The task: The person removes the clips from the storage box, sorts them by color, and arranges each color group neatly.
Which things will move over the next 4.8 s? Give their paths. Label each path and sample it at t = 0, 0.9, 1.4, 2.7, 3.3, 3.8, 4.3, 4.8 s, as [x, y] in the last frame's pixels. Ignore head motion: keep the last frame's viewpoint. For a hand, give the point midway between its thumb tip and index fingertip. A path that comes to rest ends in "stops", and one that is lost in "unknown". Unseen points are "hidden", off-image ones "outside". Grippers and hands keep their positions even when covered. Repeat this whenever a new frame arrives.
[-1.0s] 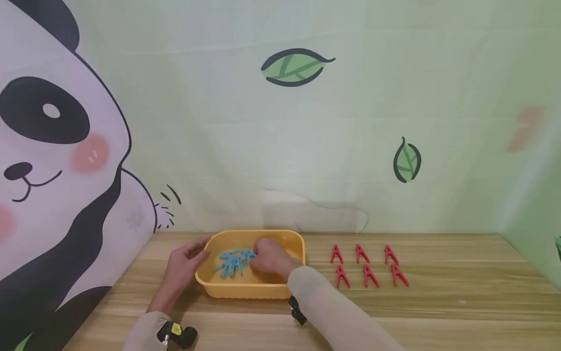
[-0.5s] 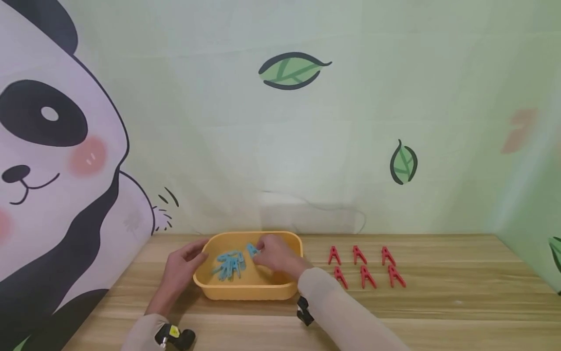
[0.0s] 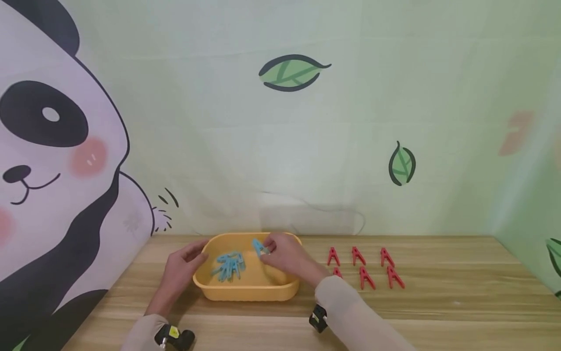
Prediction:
blue plastic clip: [260, 248] [304, 253] [338, 271] [345, 303] stops
right hand: [261, 247] [300, 251] [330, 271] [338, 299] [336, 299] [335, 296] [325, 269] [286, 258]

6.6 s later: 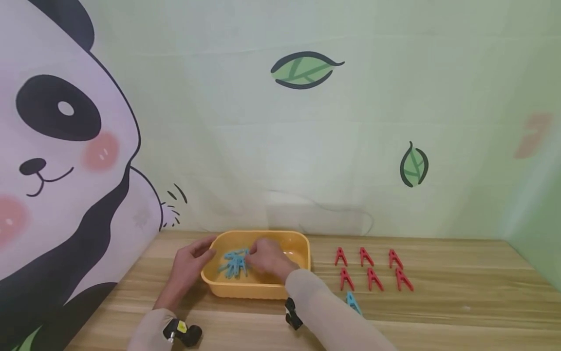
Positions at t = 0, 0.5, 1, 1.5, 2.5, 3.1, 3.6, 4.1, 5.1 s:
blue plastic clip: [245, 253] [247, 255] [252, 249] [276, 246] [355, 259] [377, 286] [383, 299] stops
right hand: [247, 252] [249, 256] [253, 248] [276, 246] [345, 259] [365, 283] [370, 295] [369, 296] [321, 255]

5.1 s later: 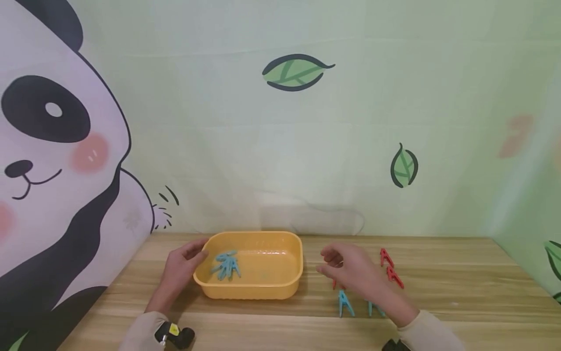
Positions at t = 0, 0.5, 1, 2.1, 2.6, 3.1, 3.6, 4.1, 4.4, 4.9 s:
blue plastic clip: [231, 261] [231, 261] [231, 261] [236, 264] [240, 264] [250, 259] [261, 254] [292, 263] [322, 266] [360, 276]
right hand: [313, 256] [267, 252] [244, 254] [246, 258] [247, 260] [251, 254] [261, 252] [290, 261] [316, 264] [349, 273]

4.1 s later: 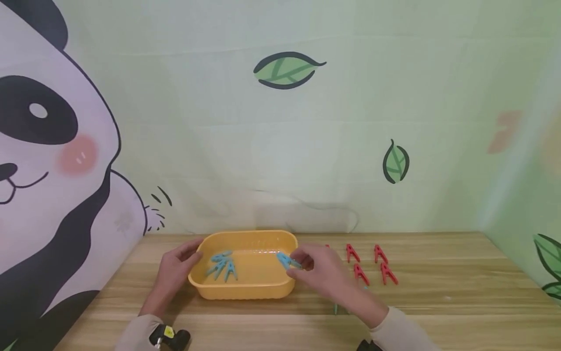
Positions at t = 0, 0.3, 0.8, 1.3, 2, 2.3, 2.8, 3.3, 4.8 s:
blue plastic clip: [287, 261] [317, 264] [354, 273] [384, 285] [399, 296] stops
right hand: [285, 260] [311, 262] [343, 270] [371, 281] [386, 291] [384, 289] [383, 275] [344, 261] [243, 260]

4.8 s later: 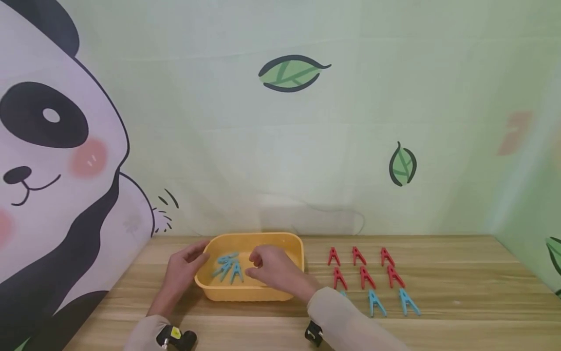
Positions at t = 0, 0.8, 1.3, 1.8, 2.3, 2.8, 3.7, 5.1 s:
blue plastic clip: [237, 272] [237, 272] [238, 271] [240, 267] [248, 256] [268, 258] [322, 276] [358, 331]
right hand: [248, 262] [242, 264] [245, 260] [245, 263] [249, 253] [270, 258] [316, 276] [347, 326]

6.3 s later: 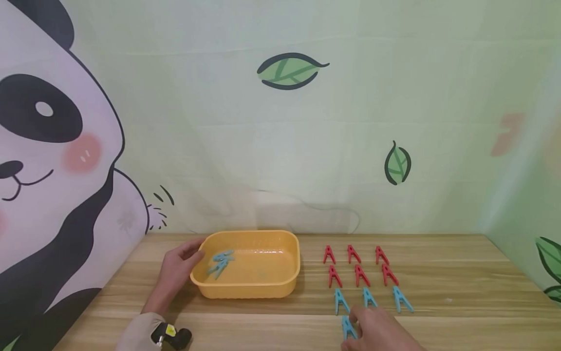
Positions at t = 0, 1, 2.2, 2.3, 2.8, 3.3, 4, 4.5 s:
blue plastic clip: [217, 268] [217, 268] [217, 268] [217, 268] [218, 268] [221, 269] [230, 262] [253, 264]
right hand: [334, 323] [274, 258] [227, 259] [226, 261] [223, 263] [227, 260] [235, 258] [253, 260]

